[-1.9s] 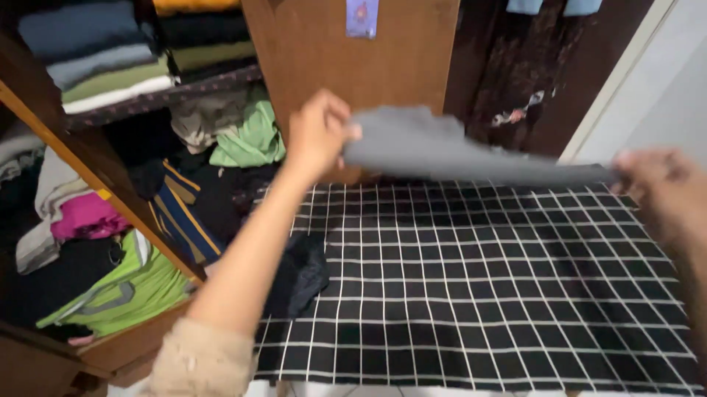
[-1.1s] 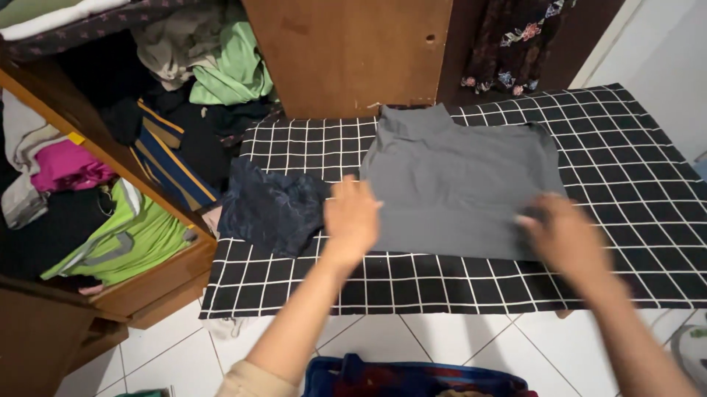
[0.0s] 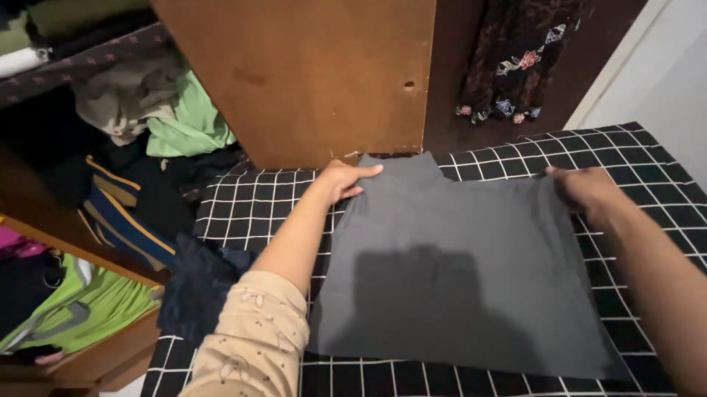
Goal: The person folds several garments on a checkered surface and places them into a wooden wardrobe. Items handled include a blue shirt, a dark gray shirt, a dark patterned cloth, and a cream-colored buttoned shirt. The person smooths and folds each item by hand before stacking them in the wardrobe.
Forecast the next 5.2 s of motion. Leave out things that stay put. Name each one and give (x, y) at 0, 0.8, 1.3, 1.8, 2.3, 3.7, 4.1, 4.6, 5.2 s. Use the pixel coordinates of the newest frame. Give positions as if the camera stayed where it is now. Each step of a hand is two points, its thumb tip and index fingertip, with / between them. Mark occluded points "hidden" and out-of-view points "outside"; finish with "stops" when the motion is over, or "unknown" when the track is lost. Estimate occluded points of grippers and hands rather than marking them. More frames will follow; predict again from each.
dark gray shirt: (458, 270) (462, 275) (464, 274) (462, 259) (465, 270) (476, 282) (472, 295) (474, 294) (463, 288)
left hand: (376, 169)/(365, 175) (373, 149)/(375, 148) (367, 139)/(369, 138) (360, 124)/(365, 122) (330, 194)/(342, 174) (358, 224)/(338, 223) (428, 273)/(427, 246) outside/(376, 339) (370, 266)/(350, 242)
right hand: (551, 170)/(556, 189) (579, 165)/(568, 171) (558, 187)/(571, 182) (575, 166)/(574, 171) (639, 239)/(639, 237) (615, 249)/(633, 257) (498, 283)/(505, 245) (432, 352)/(432, 317) (561, 283)/(626, 280)

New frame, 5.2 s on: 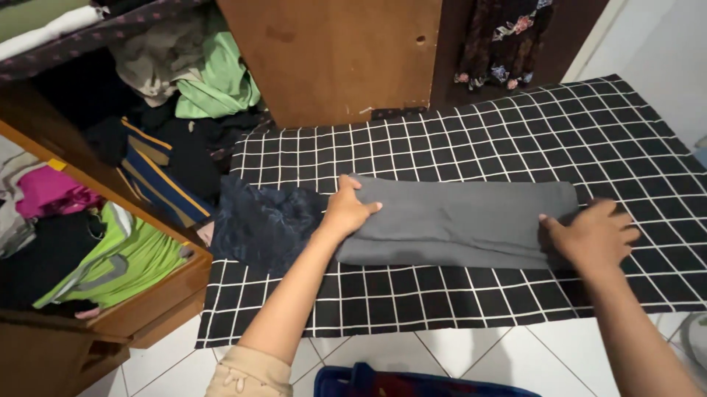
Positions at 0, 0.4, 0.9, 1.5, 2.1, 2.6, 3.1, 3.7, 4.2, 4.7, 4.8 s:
dark gray shirt: (458, 223) (453, 222) (395, 226) (393, 226) (405, 222) (403, 223) (453, 106) (410, 177) (255, 140) outside outside
left hand: (377, 206)/(358, 187) (445, 265)/(453, 232) (381, 209)/(362, 197) (375, 228)/(372, 198) (409, 229)/(404, 201) (447, 203)/(436, 194) (412, 119)/(403, 103) (388, 187)/(370, 162) (219, 177)/(199, 98) outside outside
right hand: (542, 214)/(596, 208) (537, 208)/(547, 203) (402, 189)/(393, 181) (412, 230)/(412, 198) (448, 262)/(454, 261) (439, 264)/(454, 263) (518, 132)/(517, 128) (429, 185)/(448, 165) (308, 161)/(296, 113) outside outside

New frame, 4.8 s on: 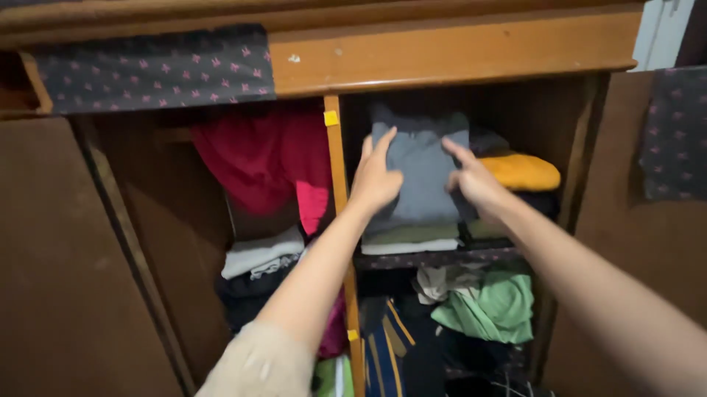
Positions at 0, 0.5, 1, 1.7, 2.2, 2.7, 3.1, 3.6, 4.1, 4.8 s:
dark gray shirt: (420, 171) (406, 166) (405, 171) (390, 172) stops
left hand: (392, 177)/(395, 131) (376, 183)/(387, 169) (380, 178)/(384, 174) (467, 390)/(481, 363) outside outside outside outside outside outside
right hand: (448, 188)/(442, 141) (422, 174)/(431, 146) (437, 186)/(433, 181) outside outside outside outside outside outside outside

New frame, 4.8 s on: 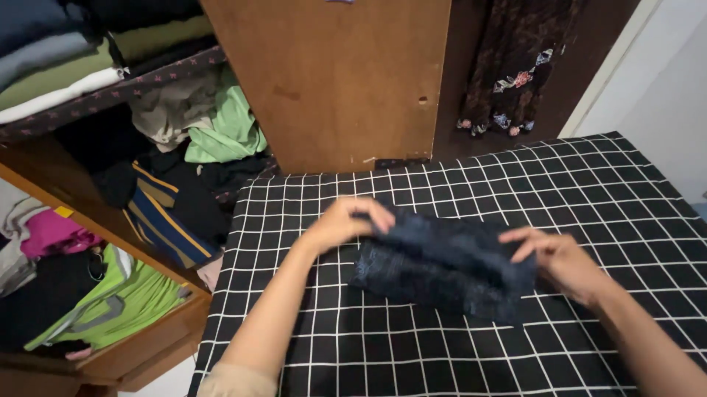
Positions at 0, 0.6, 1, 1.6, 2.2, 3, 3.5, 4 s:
dark navy patterned cloth: (444, 262) (452, 256) (440, 249) (385, 257) (350, 232) outside outside outside
left hand: (371, 235)/(381, 230) (452, 274)/(451, 241) (464, 297)/(474, 247) (357, 266)/(362, 275) (322, 232)/(325, 231) outside outside outside
right hand: (522, 253)/(516, 262) (507, 269)/(518, 224) (499, 244)/(508, 257) (410, 232)/(425, 228) (390, 205)/(394, 221) (21, 15)/outside outside outside

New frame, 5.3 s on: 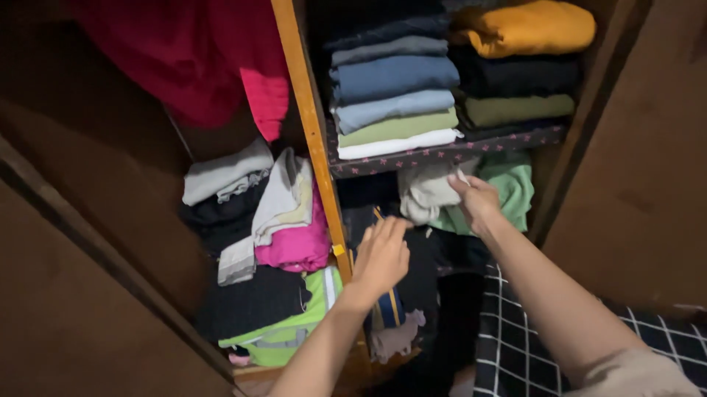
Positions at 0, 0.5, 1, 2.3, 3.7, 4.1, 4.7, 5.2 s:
cream buttoned shirt: (433, 190) (465, 206) (661, 272) outside outside outside outside outside
left hand: (403, 246)/(409, 227) (429, 234)/(435, 199) (618, 214)/(602, 199) outside outside outside outside outside
right hand: (447, 176)/(454, 175) (511, 196)/(499, 185) outside outside unknown

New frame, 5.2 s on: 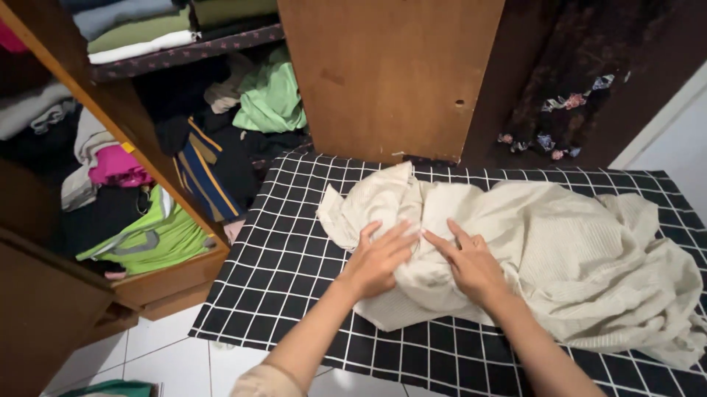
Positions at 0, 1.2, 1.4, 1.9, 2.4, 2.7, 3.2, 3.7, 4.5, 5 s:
cream buttoned shirt: (514, 259) (533, 264) (534, 267) (539, 272) (535, 263) (543, 263) (533, 267) (525, 272) (529, 217) (523, 264)
left hand: (404, 264)/(406, 259) (449, 259)/(454, 258) (458, 282)/(453, 256) (465, 272)/(466, 241) (444, 235)/(431, 215) (485, 218)/(482, 220) (385, 247)/(384, 246) (379, 252)/(377, 244) (367, 209)/(374, 205) (357, 241)/(351, 226)
right hand: (450, 255)/(426, 234) (494, 258)/(503, 255) (481, 261)/(487, 236) (479, 262)/(507, 216) (500, 247)/(508, 220) (501, 261)/(500, 230) (477, 261)/(498, 219) (491, 234)/(497, 230) (622, 261)/(616, 259) (441, 244)/(453, 222)

